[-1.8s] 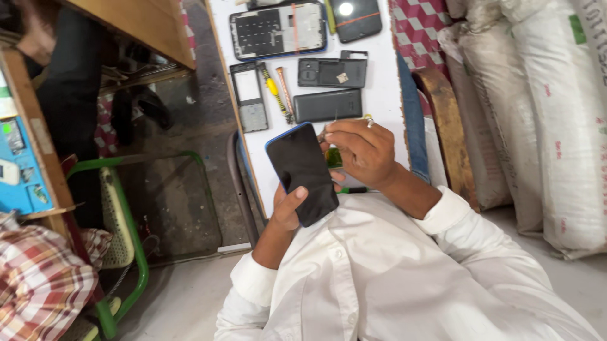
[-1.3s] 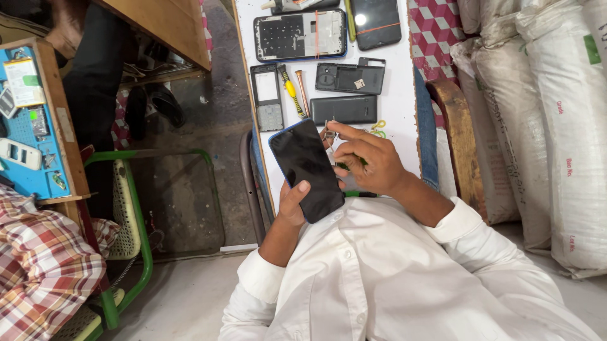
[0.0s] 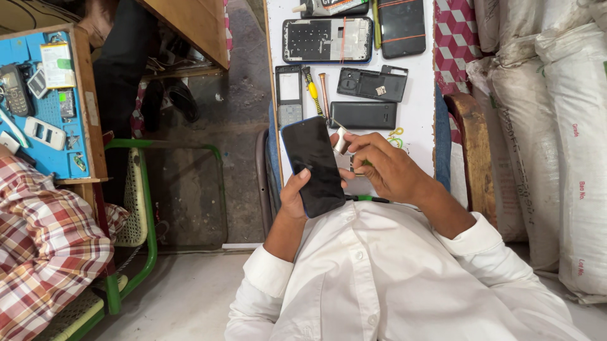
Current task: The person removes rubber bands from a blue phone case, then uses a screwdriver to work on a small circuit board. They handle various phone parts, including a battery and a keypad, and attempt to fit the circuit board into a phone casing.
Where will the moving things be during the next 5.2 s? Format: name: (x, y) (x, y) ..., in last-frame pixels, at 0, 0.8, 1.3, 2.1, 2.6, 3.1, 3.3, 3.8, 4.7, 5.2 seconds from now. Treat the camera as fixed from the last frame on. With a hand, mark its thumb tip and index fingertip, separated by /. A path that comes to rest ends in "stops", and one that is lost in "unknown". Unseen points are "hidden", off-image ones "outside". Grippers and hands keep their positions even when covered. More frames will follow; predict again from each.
blue-edged black smartphone: (313, 167) (293, 167) (290, 168) (293, 167) (303, 168) (323, 172) (327, 175) (336, 175) (302, 175) (321, 185)
small white roll with metal pin: (340, 140) (323, 140) (319, 141) (322, 141) (337, 146) (356, 152) (359, 153) (362, 152) (331, 156) (353, 172)
left hand: (305, 171)/(331, 137) (281, 176)/(300, 132) (278, 176)/(297, 136) (274, 175)/(298, 133) (271, 173)/(313, 137) (306, 182)/(341, 142) (321, 185)/(343, 146) (335, 182)/(353, 149) (292, 180)/(317, 147) (303, 191)/(341, 160)
right hand: (355, 169)/(358, 166) (419, 139)/(422, 134) (418, 138)/(418, 119) (449, 119)/(455, 120) (467, 121)/(463, 119) (368, 152)/(371, 140) (372, 155)/(373, 147) (374, 153)/(375, 152) (604, 98)/(581, 110) (364, 175)/(357, 160)

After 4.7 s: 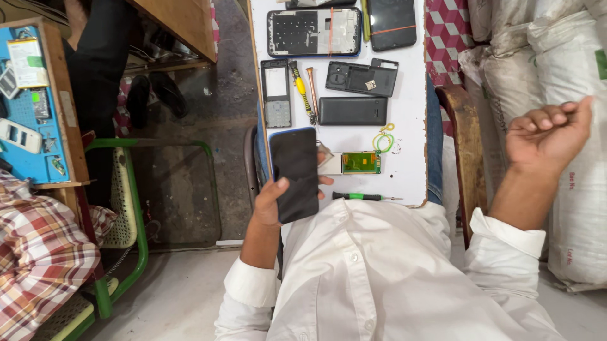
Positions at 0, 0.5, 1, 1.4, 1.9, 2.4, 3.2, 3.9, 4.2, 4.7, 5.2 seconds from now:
blue-edged black smartphone: (295, 175) (315, 186) (327, 185) (322, 182) (311, 189) (292, 180) (310, 184) (299, 186) (287, 186) (257, 182) (271, 177)
small white roll with metal pin: (324, 155) (347, 171) (346, 169) (346, 167) (346, 164) (326, 152) (338, 152) (330, 156) (317, 158) (279, 153) (294, 149)
left hand: (284, 182)/(310, 146) (296, 193)/(335, 159) (314, 192)/(348, 175) (312, 185)/(342, 164) (289, 193)/(333, 157) (260, 190)/(306, 144) (299, 189)/(327, 148) (266, 191)/(311, 145) (253, 193)/(292, 147) (230, 194)/(257, 144) (253, 182)/(274, 141)
right hand: (599, 90)/(576, 102) (358, 173)/(351, 158) (358, 169)/(355, 161) (355, 157)/(352, 152) (354, 151)/(349, 150) (345, 166)/(342, 164) (357, 154)/(352, 149) (352, 161)/(348, 158) (349, 171)/(345, 169) (403, 148)/(401, 140) (394, 149)/(397, 142)

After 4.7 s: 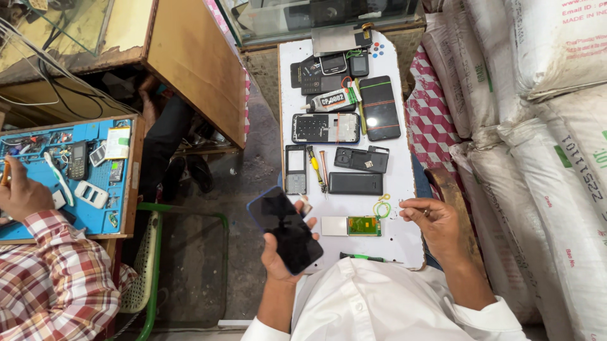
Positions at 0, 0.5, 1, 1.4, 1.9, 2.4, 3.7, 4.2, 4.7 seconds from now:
blue-edged black smartphone: (285, 230) (297, 228) (301, 228) (297, 226) (315, 224) (358, 207) (368, 169) (374, 166) (374, 166)
small white roll with metal pin: (304, 208) (317, 206) (322, 207) (319, 206) (335, 205) hidden hidden (336, 223) (336, 223)
orange screwdriver: (6, 171) (6, 171) (6, 171) (6, 171) (6, 171) (6, 171) (6, 171) (6, 171) (298, 223)
green circuit board with white display: (351, 225) (351, 225) (351, 225) (351, 225) (351, 225) hidden (362, 231) stops
left hand: (264, 237)/(287, 201) (283, 229)/(301, 200) (287, 227)/(306, 199) (272, 223)/(297, 198) (284, 215)/(322, 197) (344, 227)/(340, 198) (357, 252)/(352, 228) (309, 247)/(303, 229) (297, 230)/(297, 222)
right hand: (408, 212)/(406, 205) (401, 212)/(402, 206) (478, 191)/(470, 185) (495, 192)/(497, 192) (402, 207)/(406, 202) (363, 243)/(370, 190) (374, 194)/(374, 164) (334, 198)/(327, 180) (339, 192)/(334, 183)

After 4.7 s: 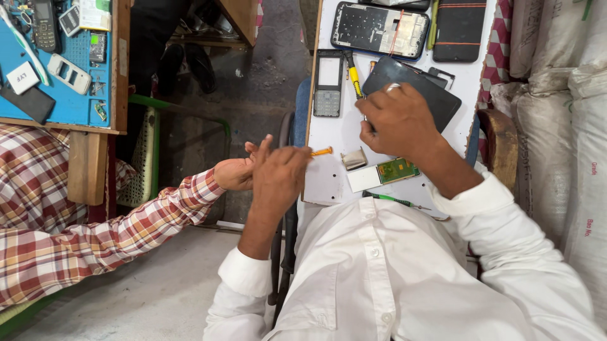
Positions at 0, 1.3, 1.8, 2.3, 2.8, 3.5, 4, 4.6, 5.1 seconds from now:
yellow and black screwdriver: (355, 79) (279, 129) hidden hidden hidden hidden hidden hidden hidden
orange screwdriver: (314, 153) hidden (318, 135) (413, 147) (427, 138) (429, 138) (438, 140) (492, 140) (473, 150)
green circuit board with white display: (382, 174) (382, 174) (382, 174) (382, 174) (392, 170) (389, 171) (395, 171) (388, 165) (396, 165)
left hand: (307, 159)/(309, 150) (322, 146)/(316, 128) (321, 141)/(321, 131) (387, 175)/(385, 133) (378, 168)/(377, 159) (378, 168)/(376, 162) (387, 173)/(387, 167) (377, 182)/(382, 153) (385, 182)/(385, 148)
right hand: (365, 122)/(363, 109) (308, 129)/(306, 123) (374, 128)/(373, 109) (403, 149)/(406, 133) (415, 142)/(419, 129) (415, 146)/(420, 130) (421, 149)/(434, 138) (474, 143)/(523, 122) (450, 164)/(439, 131)

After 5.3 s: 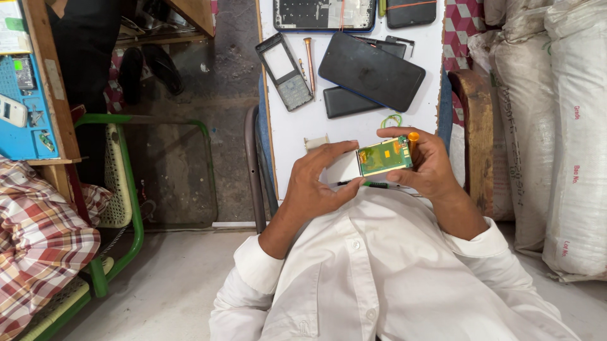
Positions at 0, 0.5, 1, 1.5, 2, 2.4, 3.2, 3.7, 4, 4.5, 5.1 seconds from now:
orange screwdriver: (414, 140) (419, 142) (415, 146) (412, 147) (411, 143) (408, 141) (400, 146) (390, 158) (379, 170) (394, 157) (374, 181)
green circuit board with white display: (370, 161) (373, 158) (367, 160) (364, 161) (364, 158) (370, 158) (363, 155) (359, 164) (361, 165) (361, 169) (356, 165)
left hand: (360, 181)/(354, 143) (345, 185)/(338, 143) (337, 185)/(331, 151) (335, 185)/(330, 152) (335, 182)/(331, 147) (355, 187)/(341, 144) (359, 174)/(358, 147) (338, 161)/(352, 150) (346, 163)/(356, 152) (349, 166)/(360, 154) (342, 158)/(355, 151)
right hand: (388, 178)/(384, 134) (396, 176)/(388, 136) (391, 179)/(384, 141) (388, 177)/(382, 141) (386, 172)/(382, 137) (385, 170)/(380, 135) (383, 168)/(379, 118) (357, 169)/(372, 143) (359, 160)/(369, 146) (365, 156)/(371, 144) (361, 161)/(361, 146)

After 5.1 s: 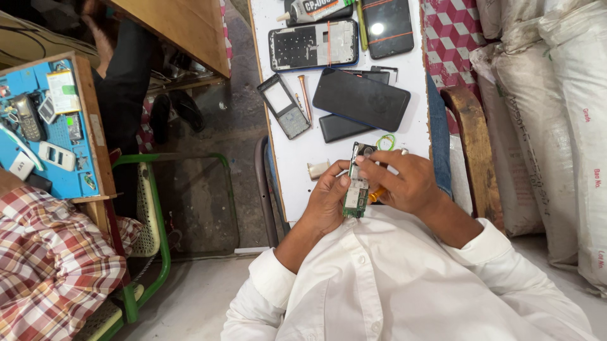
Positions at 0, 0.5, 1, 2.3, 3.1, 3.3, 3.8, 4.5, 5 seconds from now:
orange screwdriver: (376, 195) (398, 156) (386, 152) (393, 150) (390, 147) (387, 145) (391, 146) (395, 140) (396, 139)
green circuit board with white display: (358, 181) (359, 184) (361, 182) (361, 178) (359, 176) (358, 174) (361, 173) (367, 171) (369, 168)
left hand: (344, 175)/(358, 167) (343, 177)/(361, 171) (348, 172)/(363, 168) (341, 166)/(365, 160) (343, 164)/(363, 158) (343, 165)/(362, 157) (344, 164)/(364, 155) (351, 166)/(368, 154) (353, 165)/(369, 152)
right hand: (363, 176)/(359, 163) (372, 166)/(372, 139) (366, 159)/(360, 151) (368, 156)/(368, 160) (367, 157)/(365, 150) (367, 157)/(366, 147) (369, 155)/(366, 150) (378, 149)/(374, 144) (378, 146)/(374, 139)

